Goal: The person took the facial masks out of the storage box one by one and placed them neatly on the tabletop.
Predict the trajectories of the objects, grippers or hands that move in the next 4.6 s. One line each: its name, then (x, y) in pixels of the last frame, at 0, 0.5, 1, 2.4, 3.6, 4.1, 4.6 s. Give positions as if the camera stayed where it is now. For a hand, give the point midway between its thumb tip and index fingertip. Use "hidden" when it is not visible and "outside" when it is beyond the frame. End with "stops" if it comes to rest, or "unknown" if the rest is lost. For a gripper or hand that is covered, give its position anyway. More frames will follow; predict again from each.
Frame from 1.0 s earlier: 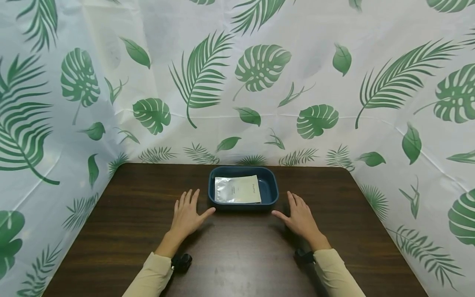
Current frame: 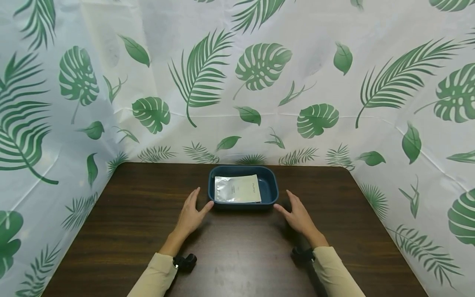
dark blue storage box: (243, 187) (243, 187) (243, 188) (243, 188) (228, 189) (209, 189) (199, 195)
cream and silver facial mask packet: (237, 189) (237, 189) (237, 189) (237, 189) (223, 190) (205, 191) (195, 198)
left hand: (214, 194) (217, 190) (219, 189) (220, 189) (203, 190) (182, 191) (171, 197)
right hand: (289, 196) (288, 193) (285, 191) (280, 191) (267, 192) (250, 192) (239, 198)

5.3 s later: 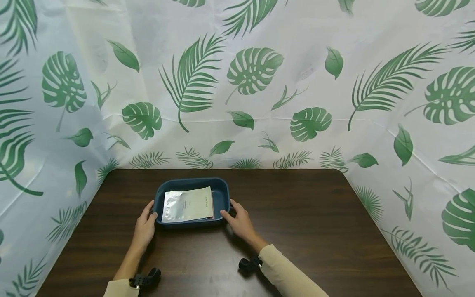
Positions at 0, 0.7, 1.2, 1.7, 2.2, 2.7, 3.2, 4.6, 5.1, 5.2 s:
right hand: (233, 204) (237, 204) (239, 194) (230, 190) (219, 192) (216, 194) (215, 197) (213, 196) (217, 192) (218, 191)

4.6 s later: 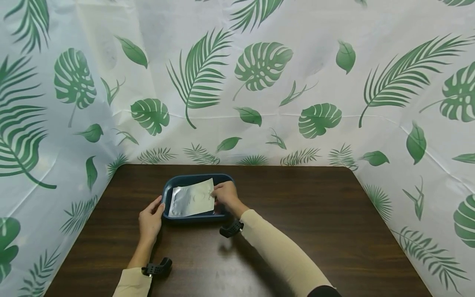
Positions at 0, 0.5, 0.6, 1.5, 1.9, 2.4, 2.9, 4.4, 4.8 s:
cream and silver facial mask packet: (192, 199) (195, 196) (196, 195) (215, 183) (225, 178) (245, 175) (256, 175) (259, 186) (258, 187)
right hand: (220, 193) (223, 189) (224, 187) (242, 177) (254, 173) (273, 170) (284, 172) (288, 183) (289, 180)

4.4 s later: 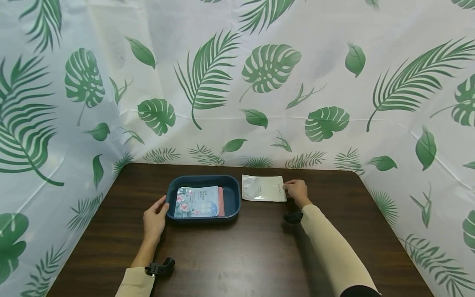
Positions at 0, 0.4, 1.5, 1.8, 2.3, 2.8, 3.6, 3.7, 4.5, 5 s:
right hand: (292, 186) (294, 183) (268, 170) (261, 169) (247, 171) (233, 181) (228, 198) (227, 198) (222, 198) (220, 196)

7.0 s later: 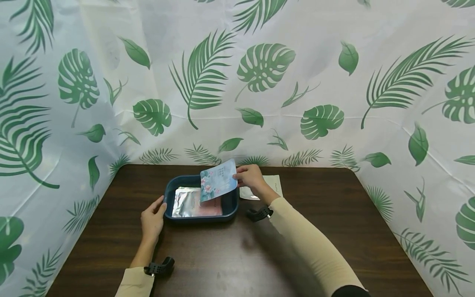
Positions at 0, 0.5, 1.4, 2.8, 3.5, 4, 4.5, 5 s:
blue floral facial mask packet: (219, 181) (234, 174) (266, 172) (294, 181) (300, 187) stops
right hand: (241, 175) (258, 169) (289, 169) (317, 178) (327, 190) (331, 190) (330, 187) (312, 176)

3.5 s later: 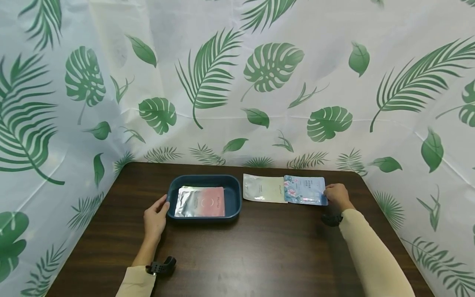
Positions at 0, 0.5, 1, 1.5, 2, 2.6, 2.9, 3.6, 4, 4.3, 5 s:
right hand: (333, 193) (337, 194) (337, 190) (318, 179) (302, 172) (282, 171) (275, 170) (257, 173) (249, 176) (241, 180) (227, 190)

